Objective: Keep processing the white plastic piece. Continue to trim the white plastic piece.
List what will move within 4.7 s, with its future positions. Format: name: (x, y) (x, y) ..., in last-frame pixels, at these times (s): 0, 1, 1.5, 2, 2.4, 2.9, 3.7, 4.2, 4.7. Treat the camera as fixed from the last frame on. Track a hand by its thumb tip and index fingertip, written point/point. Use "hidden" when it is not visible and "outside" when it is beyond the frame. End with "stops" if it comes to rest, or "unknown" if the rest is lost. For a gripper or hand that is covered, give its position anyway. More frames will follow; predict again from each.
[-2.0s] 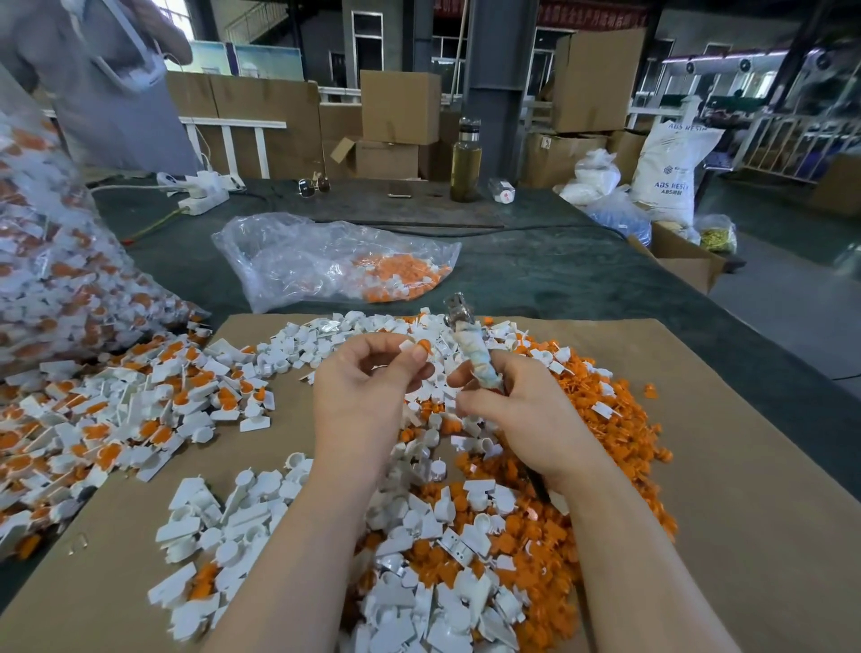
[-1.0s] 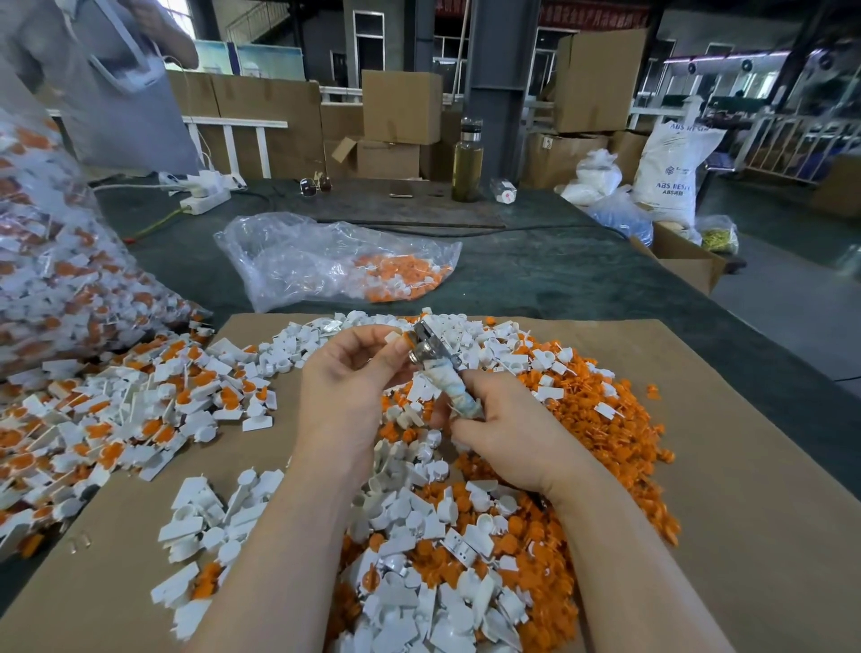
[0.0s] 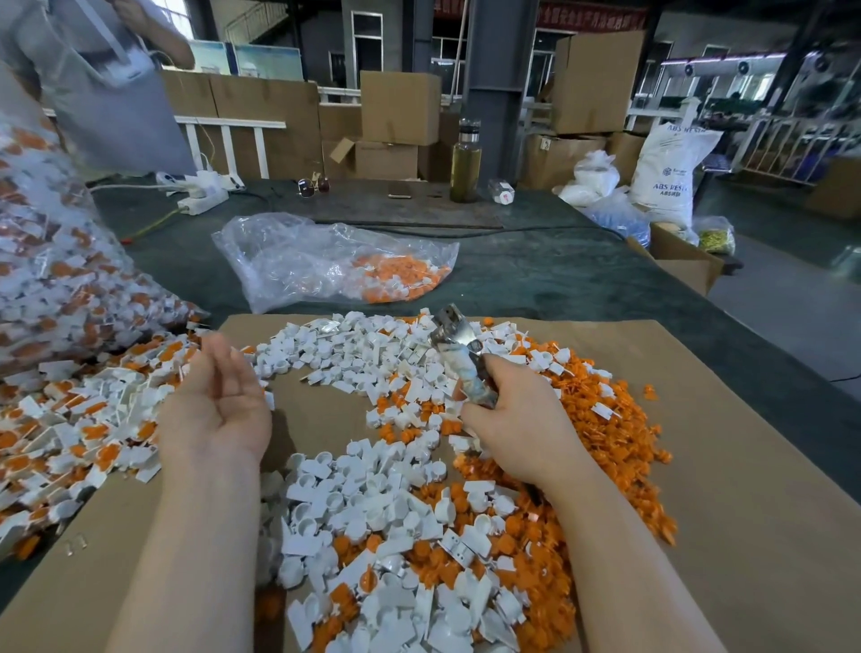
red-handled pliers wrapped in tape: (474, 372) (449, 357) (461, 357) (455, 356) (453, 357) (463, 350) (477, 343) (479, 340) (482, 334)
small orange plastic insert: hidden hidden hidden hidden hidden (433, 388) (447, 375) (446, 369) (446, 361)
left hand: (205, 345)/(208, 337) (455, 362)/(428, 355) (409, 429)/(413, 432) (435, 426)/(417, 420) (427, 387)/(436, 391) (414, 369)/(419, 374) (434, 402)/(412, 406) (430, 362)/(431, 373) (430, 369)/(413, 355)
right hand: (460, 402)/(472, 404) (450, 391)/(453, 370) (454, 382)/(462, 390) (446, 386)/(450, 394) (440, 386)/(441, 387) (441, 376)/(450, 391) (454, 366)/(460, 385) (455, 362)/(460, 380) (452, 354)/(459, 369)

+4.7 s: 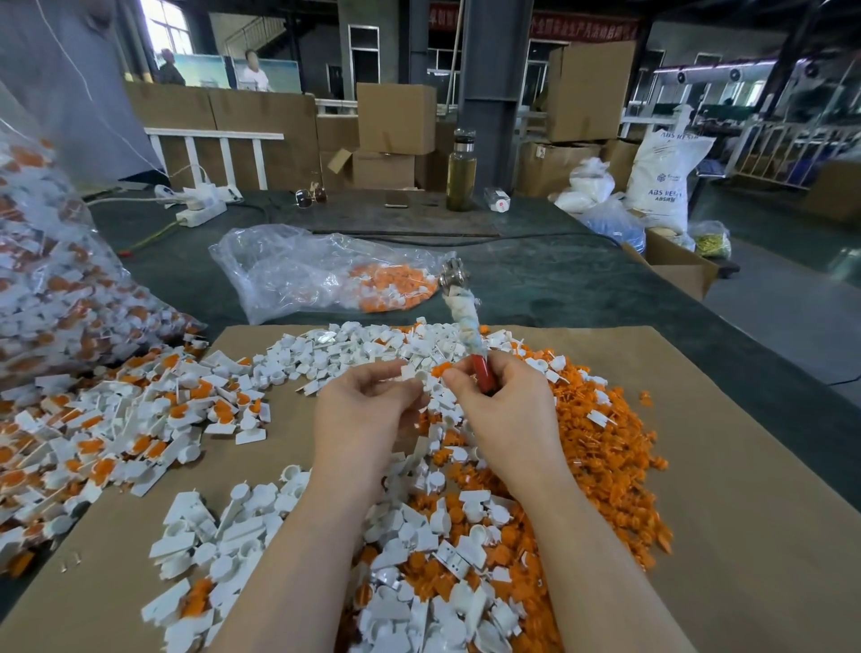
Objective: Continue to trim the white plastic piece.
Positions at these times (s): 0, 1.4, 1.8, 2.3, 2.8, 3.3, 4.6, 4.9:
red-handled pliers wrapped in tape: (475, 343) (473, 344) (459, 352) (450, 389) (439, 400) (437, 398) (429, 401) (467, 374)
small white plastic piece: (409, 372) (432, 366) (416, 365) (366, 340) (357, 339) (356, 339) (350, 346) hidden
small orange plastic insert: (440, 370) (445, 366) (428, 367) (378, 339) (371, 337) (368, 337) (360, 343) hidden
left hand: (424, 378)/(407, 365) (443, 369)/(437, 371) (423, 362)/(416, 370) (371, 341)/(368, 345) (364, 342)/(362, 346) (363, 343)/(362, 343) (355, 349)/(355, 349) (197, 377)/(205, 369)
right hand: (446, 364)/(453, 379) (444, 367)/(454, 379) (441, 375)/(435, 380) (433, 440)/(433, 420) (441, 441)/(426, 437) (430, 450)/(422, 434) (432, 433)/(430, 435) (459, 392)/(462, 405)

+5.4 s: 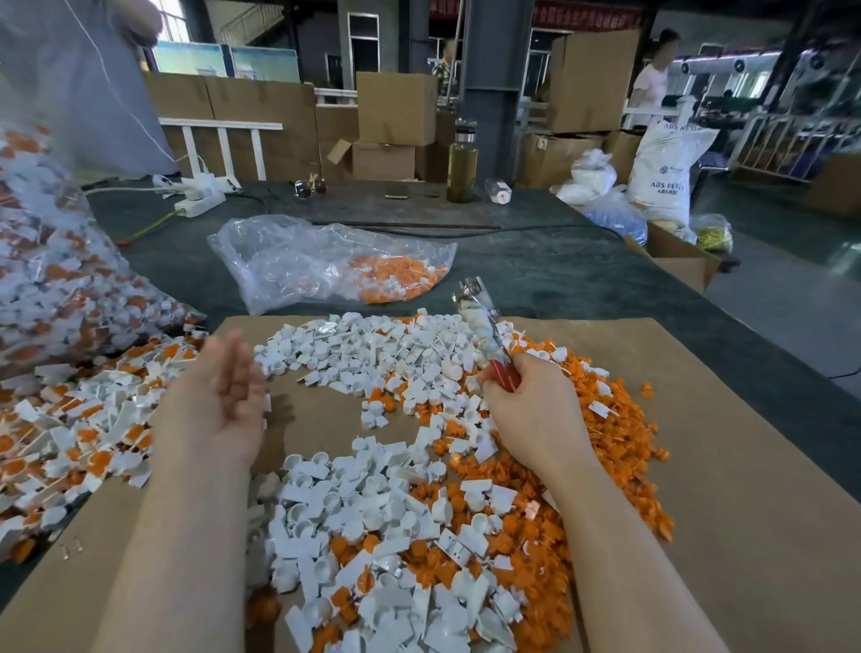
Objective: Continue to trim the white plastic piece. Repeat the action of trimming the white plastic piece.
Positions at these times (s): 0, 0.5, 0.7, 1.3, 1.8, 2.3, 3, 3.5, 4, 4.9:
red-handled pliers wrapped in tape: (496, 354) (480, 363) (473, 368) (463, 383) (442, 413) (443, 411) (486, 337) (489, 335) (484, 343) (474, 338)
small white plastic piece: hidden hidden hidden hidden hidden hidden (404, 352) (415, 363) (427, 360) (417, 356)
small orange plastic insert: hidden hidden hidden hidden hidden hidden (446, 370) (444, 360) (444, 359) (432, 357)
left hand: (223, 334)/(230, 333) (421, 424)/(443, 424) (427, 428)/(440, 419) (412, 410)/(418, 409) (383, 418)/(397, 418) (406, 411)/(398, 417) (407, 345)/(414, 367) (433, 369)/(421, 358) (442, 374)/(435, 374) (425, 356)/(419, 363)
right hand: (485, 368)/(491, 393) (467, 375)/(478, 400) (462, 382)/(476, 403) (450, 399)/(469, 413) (429, 432)/(450, 419) (426, 434)/(451, 415) (449, 362)/(455, 349) (449, 354)/(461, 332) (448, 357)/(463, 340) (452, 366)/(446, 346)

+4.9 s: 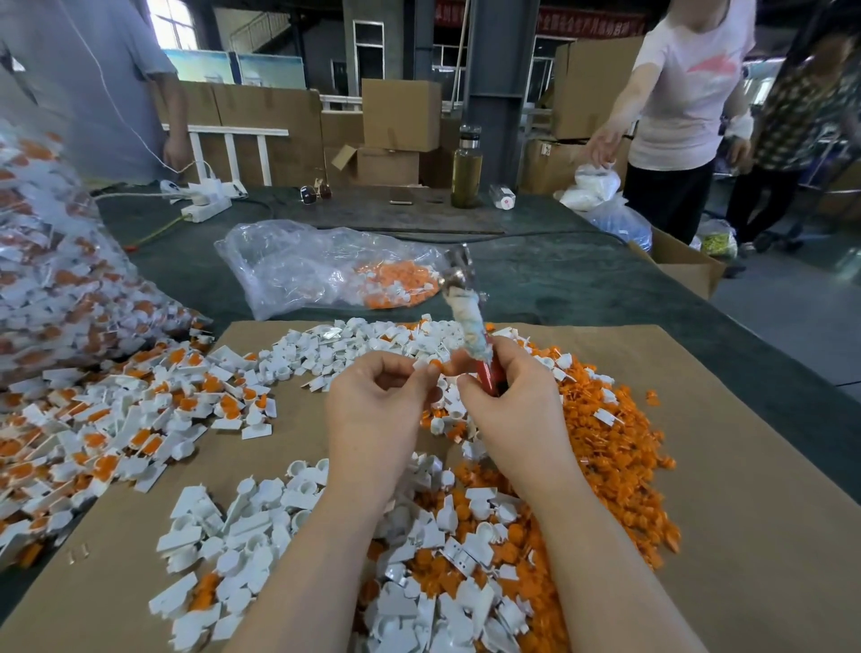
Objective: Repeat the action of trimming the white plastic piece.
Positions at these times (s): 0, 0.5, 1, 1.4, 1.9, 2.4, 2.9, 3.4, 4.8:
red-handled pliers wrapped in tape: (479, 346) (475, 362) (478, 351) (469, 366) (461, 396) (453, 403) (449, 395) (535, 350) (506, 361)
small white plastic piece: (422, 364) (409, 355) (432, 363) (413, 355) (382, 345) (376, 345) (340, 343) hidden hidden
small orange plastic insert: (437, 365) (421, 357) (444, 366) (424, 356) (394, 344) (387, 344) (348, 339) hidden hidden
left hand: (430, 363)/(424, 371) (414, 358)/(409, 361) (440, 363)/(431, 369) (416, 359)/(414, 363) (390, 347)/(389, 350) (383, 347)/(385, 350) (348, 345)/(349, 343) (187, 408)/(188, 386) (454, 431)/(470, 419)
right hand: (457, 374)/(451, 354) (446, 390)/(448, 388) (449, 365)/(459, 384) (438, 393)/(442, 388) (443, 439)/(438, 415) (450, 439)/(437, 435) (438, 422)/(445, 422) (509, 366)/(515, 386) (491, 375)/(500, 395)

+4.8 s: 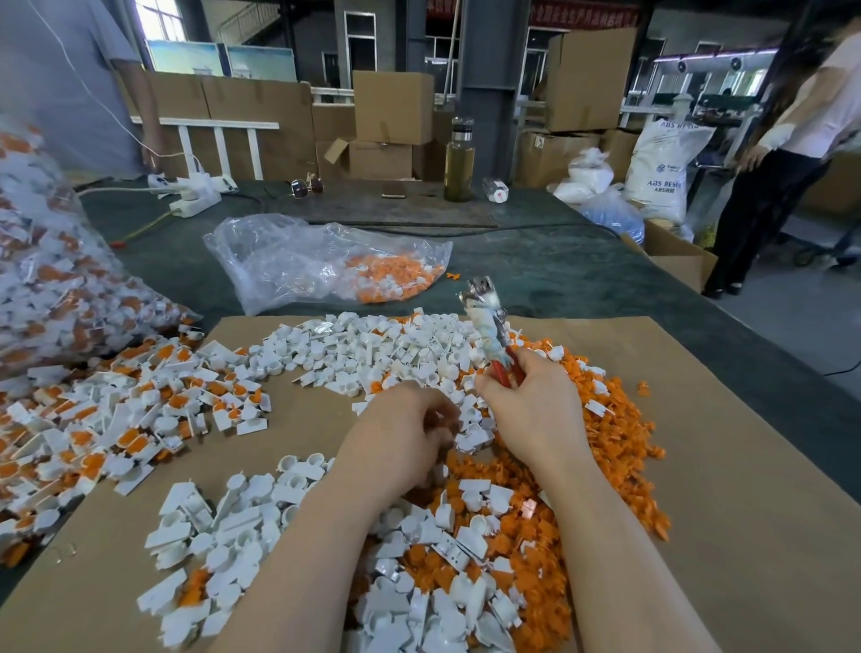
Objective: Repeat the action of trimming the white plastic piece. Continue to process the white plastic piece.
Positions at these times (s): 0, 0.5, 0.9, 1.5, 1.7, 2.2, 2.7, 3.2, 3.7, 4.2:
red-handled pliers wrapped in tape: (498, 353) (477, 351) (476, 348) (485, 345) (481, 344) (471, 348) (462, 351) (471, 349) (472, 349) (454, 359)
small white plastic piece: hidden hidden hidden hidden (419, 370) (412, 360) (415, 361) (429, 356) (433, 359) (421, 362)
small orange plastic insert: hidden (443, 379) (447, 376) (456, 374) (450, 373) (442, 365) (435, 363) (443, 357) (445, 359) (435, 366)
left hand: (447, 423)/(462, 411) (447, 389)/(442, 367) (440, 406)/(435, 384) (447, 411)/(426, 399) (413, 363)/(417, 363) (422, 369)/(409, 369) (428, 376)/(421, 360) (435, 362)/(429, 359) (441, 363)/(438, 360) (433, 359)/(425, 363)
right hand: (483, 367)/(492, 387) (450, 368)/(450, 382) (457, 364)/(457, 382) (462, 360)/(460, 359) (456, 359)/(454, 358) (445, 360)/(454, 370) (438, 362)/(451, 356) (443, 362)/(459, 357) (441, 359)/(454, 356) (436, 373)/(439, 363)

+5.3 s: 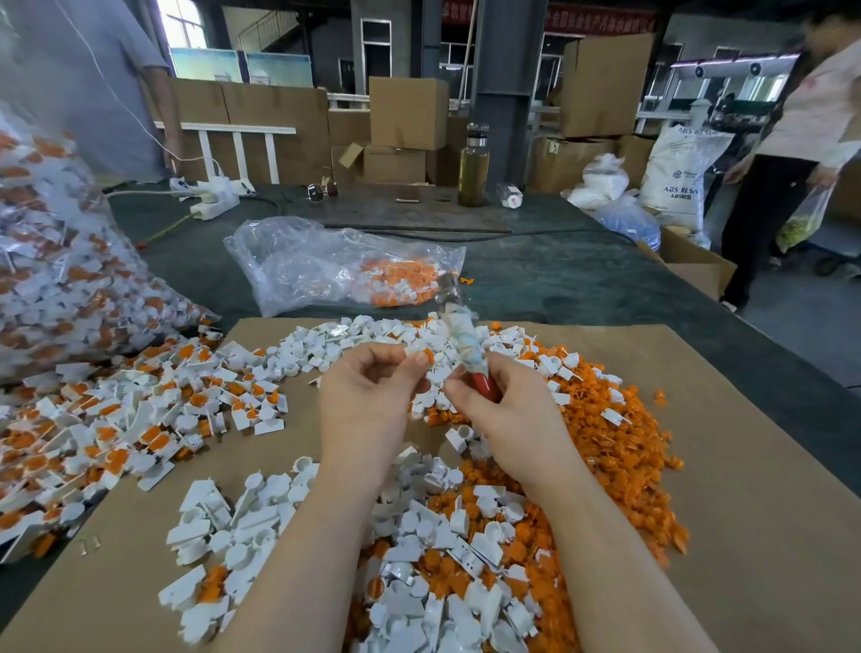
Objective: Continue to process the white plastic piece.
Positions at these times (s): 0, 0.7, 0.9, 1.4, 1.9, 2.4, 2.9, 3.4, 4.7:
red-handled pliers wrapped in tape: (474, 359) (481, 355) (480, 352) (469, 385) (456, 395) (448, 393) (506, 353) (516, 356) (490, 358)
small white plastic piece: (416, 353) (438, 361) (437, 359) (393, 338) (386, 334) (381, 335) hidden hidden hidden
small orange plastic insert: (428, 355) (452, 364) (449, 363) (407, 339) (398, 335) (392, 335) hidden hidden hidden
left hand: (421, 352)/(414, 357) (442, 363)/(434, 362) (440, 363)/(434, 362) (398, 341)/(395, 342) (391, 338)/(392, 340) (386, 338)/(386, 340) (214, 374)/(222, 358) (416, 370)/(425, 361) (390, 397)/(369, 380)
right hand: (444, 379)/(453, 388) (445, 365)/(458, 369) (446, 365)/(459, 376) (448, 428)/(441, 413) (443, 442)/(436, 432) (439, 431)/(434, 427) (490, 376)/(495, 391) (503, 374)/(506, 396) (469, 373)/(473, 391)

